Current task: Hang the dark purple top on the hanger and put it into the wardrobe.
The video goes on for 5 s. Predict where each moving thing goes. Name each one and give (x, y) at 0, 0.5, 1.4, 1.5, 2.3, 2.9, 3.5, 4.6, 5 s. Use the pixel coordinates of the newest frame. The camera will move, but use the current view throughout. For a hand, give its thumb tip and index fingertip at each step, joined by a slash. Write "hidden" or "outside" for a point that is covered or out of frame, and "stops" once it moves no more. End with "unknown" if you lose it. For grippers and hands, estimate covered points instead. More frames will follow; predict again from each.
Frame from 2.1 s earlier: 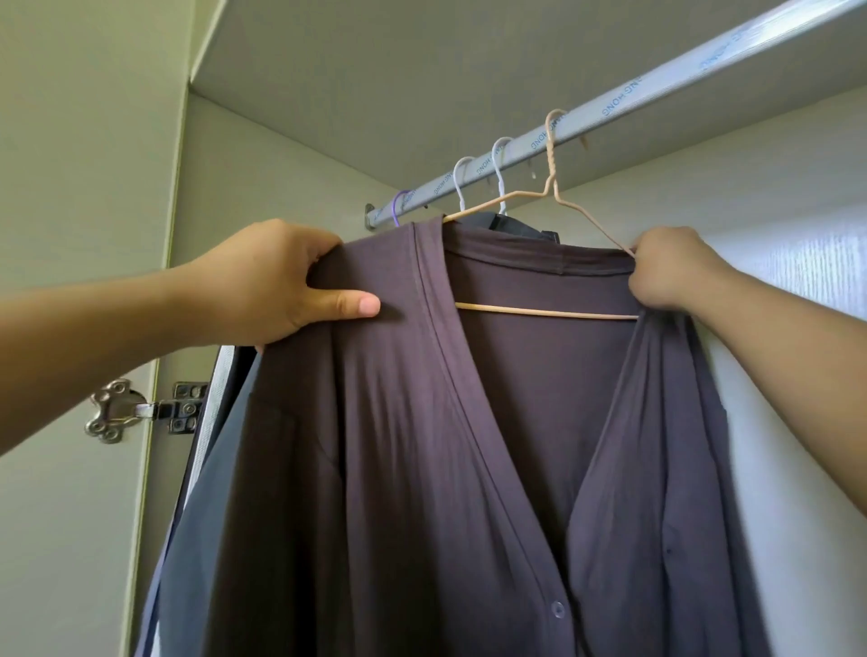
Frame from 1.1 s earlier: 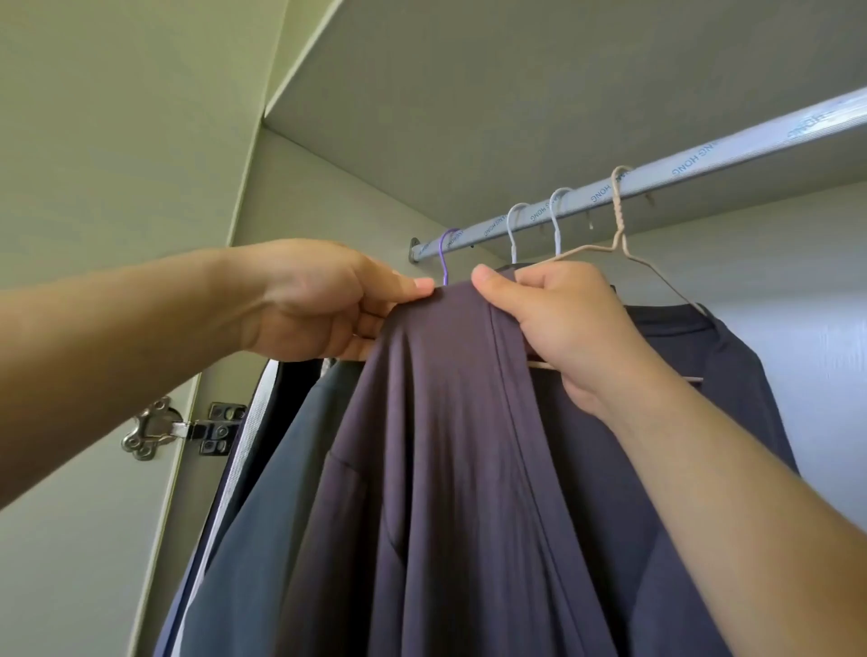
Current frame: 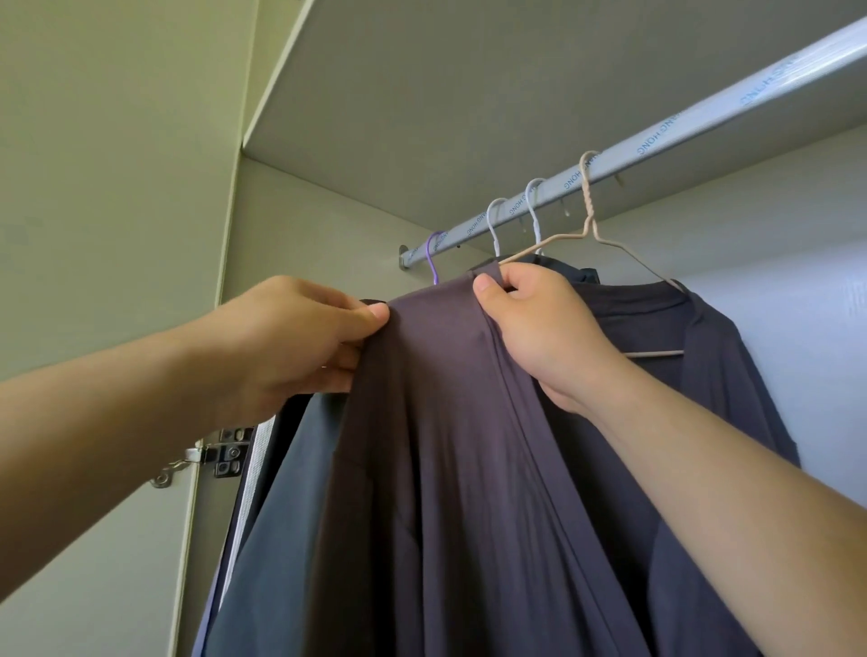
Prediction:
dark purple cardigan: (522, 474) (537, 507) (603, 461) (601, 462) (612, 449) (623, 458) (631, 454) (609, 455) (600, 454)
left hand: (391, 314)/(391, 335) (430, 313)/(439, 289) (727, 304)/(689, 312) (744, 323)/(692, 321) (676, 355)/(666, 353) (710, 343)/(726, 342) (715, 304)/(727, 304) (729, 272)/(691, 297) (686, 276)/(677, 293)
right hand: (483, 276)/(500, 311) (496, 250)/(481, 307) (765, 378)/(767, 351) (776, 377)/(777, 355) (748, 362)/(731, 339) (774, 367)/(785, 377) (831, 299)/(824, 295) (783, 344)/(772, 338) (785, 382)/(756, 355)

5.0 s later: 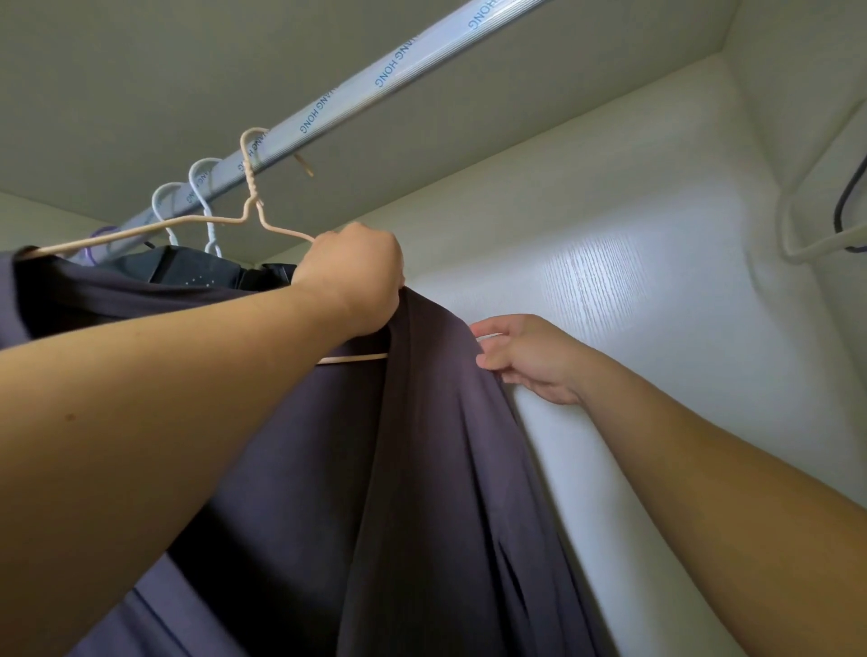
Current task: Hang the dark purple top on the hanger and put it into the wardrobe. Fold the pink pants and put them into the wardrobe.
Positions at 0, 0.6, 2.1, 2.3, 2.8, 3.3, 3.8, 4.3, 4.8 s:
dark purple cardigan: (332, 474) (253, 525) (204, 539) (171, 557) hidden hidden hidden hidden hidden
peach wire hanger: (252, 271) (287, 297) (234, 278) (200, 272) hidden hidden hidden hidden hidden
left hand: (384, 270)/(381, 288) (247, 186)/(262, 175) (63, 207)/(16, 243) (75, 203)/(23, 207) unknown
right hand: (484, 364)/(463, 342) (399, 258)/(409, 304) (360, 257)/(379, 284) (329, 221)/(347, 233) unknown

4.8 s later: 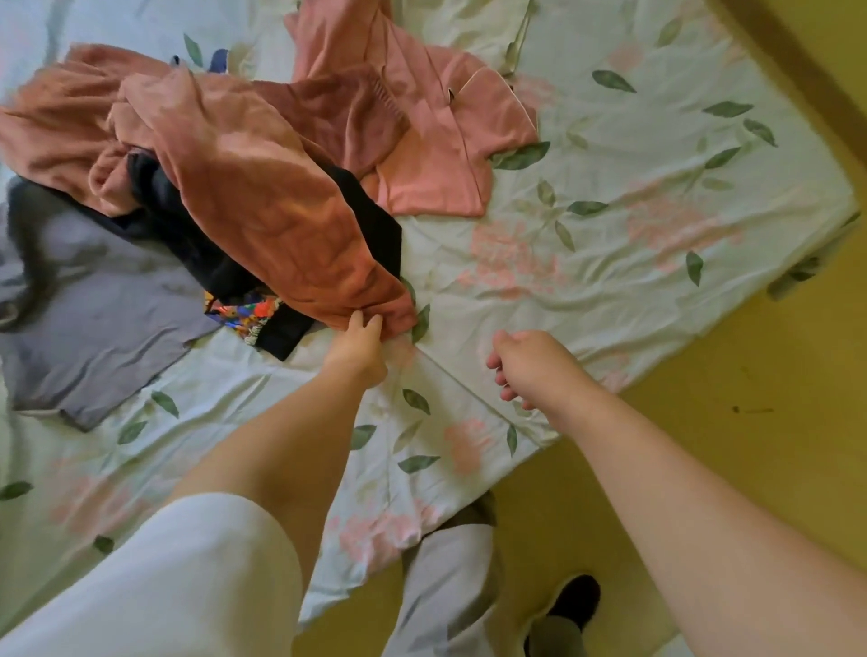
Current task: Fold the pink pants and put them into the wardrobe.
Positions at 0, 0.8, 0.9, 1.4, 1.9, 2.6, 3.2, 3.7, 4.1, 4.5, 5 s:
pink fleece pants: (237, 176) (179, 223) (199, 232) (396, 314) (761, 424) hidden outside outside outside outside outside
left hand: (369, 365)/(374, 316) (215, 375)/(300, 398) (57, 291)/(233, 311) unknown
right hand: (503, 335)/(491, 369) (297, 321)/(194, 294) (240, 358)/(66, 330) unknown

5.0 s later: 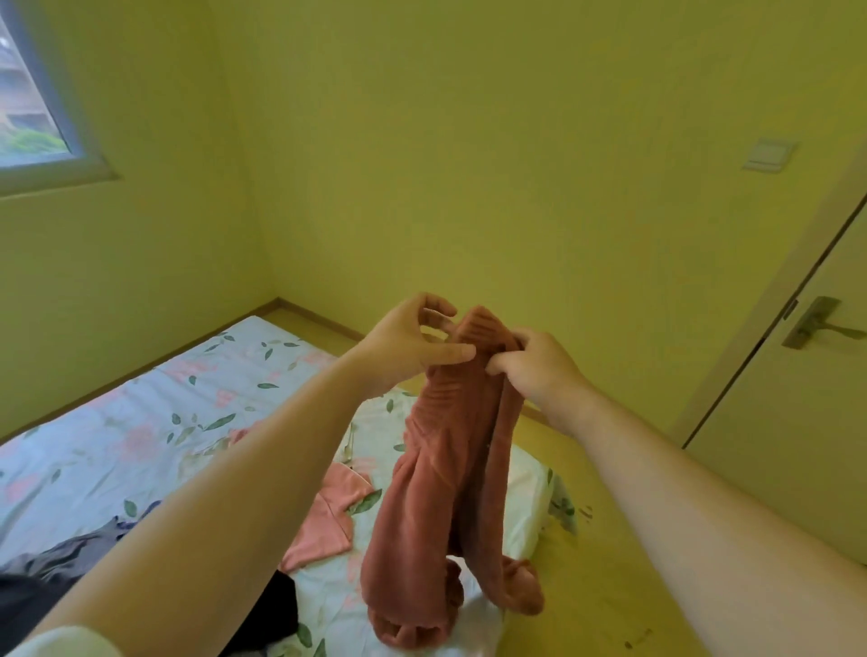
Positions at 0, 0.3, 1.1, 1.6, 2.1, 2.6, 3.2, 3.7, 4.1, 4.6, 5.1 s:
pink fleece pants: (447, 481) (499, 478) (533, 424) (538, 391) (539, 369) (606, 327) (663, 326) (689, 348) (670, 354) (618, 330) (611, 308)
left hand: (476, 357)/(457, 318) (442, 440)/(444, 430) (419, 280)/(448, 281) (416, 202)/(456, 208) (433, 142)/(480, 142) (528, 94)/(549, 106) (653, 145)/(707, 103) (695, 157)/(707, 106) (702, 194)/(705, 152) (631, 151)/(612, 124) (620, 164)/(611, 148)
right hand: (489, 371)/(476, 356) (520, 340)/(511, 326) (685, 301)/(680, 268) (739, 263)/(720, 270) (722, 207)/(754, 227) outside/(863, 139) (823, 146)/(778, 72) (753, 159)/(757, 145) (739, 168)/(762, 115) (740, 183)/(735, 172) (695, 177)/(677, 174)

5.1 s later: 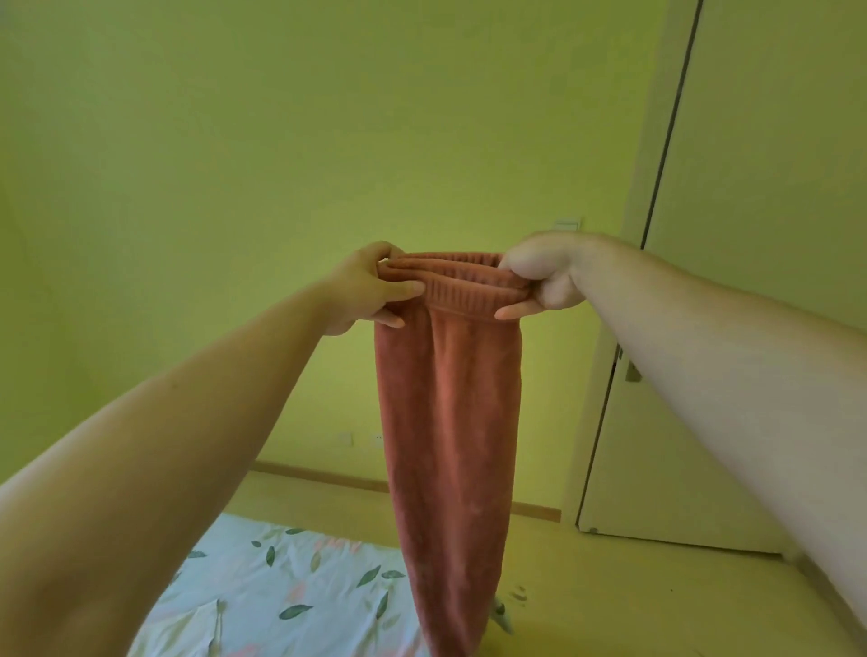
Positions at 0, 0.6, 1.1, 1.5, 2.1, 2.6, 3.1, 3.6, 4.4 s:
pink fleece pants: (450, 440) (461, 374) (425, 383) outside outside outside outside outside outside
left hand: (422, 290)/(410, 274) (427, 266)/(420, 261) (375, 313)/(370, 293) outside outside outside outside (372, 651)/(382, 628) (407, 650)/(416, 638)
right hand: (490, 297)/(473, 297) (469, 280)/(464, 264) (434, 331)/(436, 300) outside outside outside outside outside/(404, 651) outside/(429, 650)

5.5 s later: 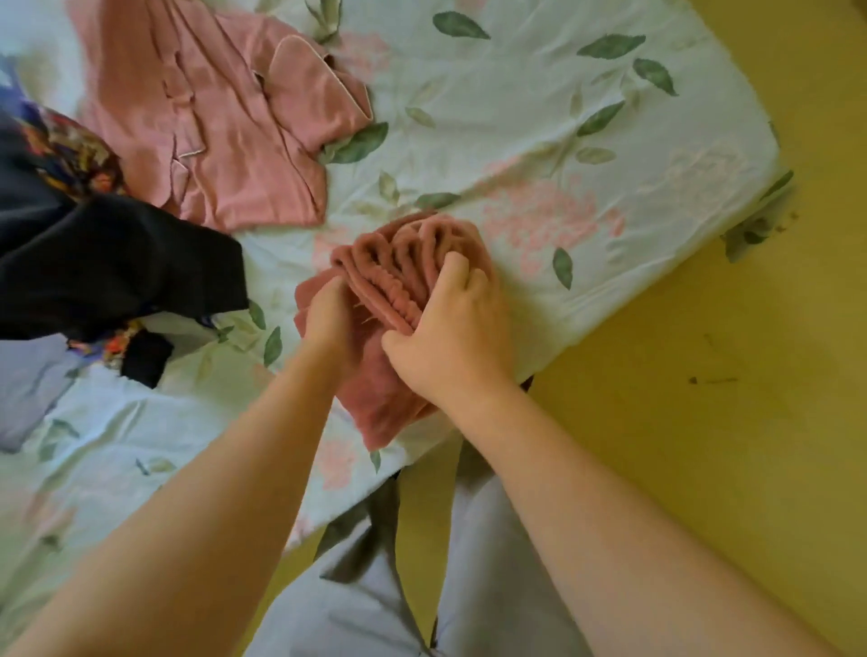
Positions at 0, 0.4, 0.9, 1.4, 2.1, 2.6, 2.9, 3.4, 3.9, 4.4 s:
pink fleece pants: (393, 318) (364, 337) (373, 339) (341, 403) hidden hidden hidden hidden hidden hidden
left hand: (363, 267)/(389, 272) (311, 314)/(323, 326) (326, 329)/(296, 320) (322, 365)/(305, 342) unknown
right hand: (392, 326)/(443, 270) (298, 417)/(324, 366) (333, 384)/(346, 404) (341, 426)/(324, 422) unknown

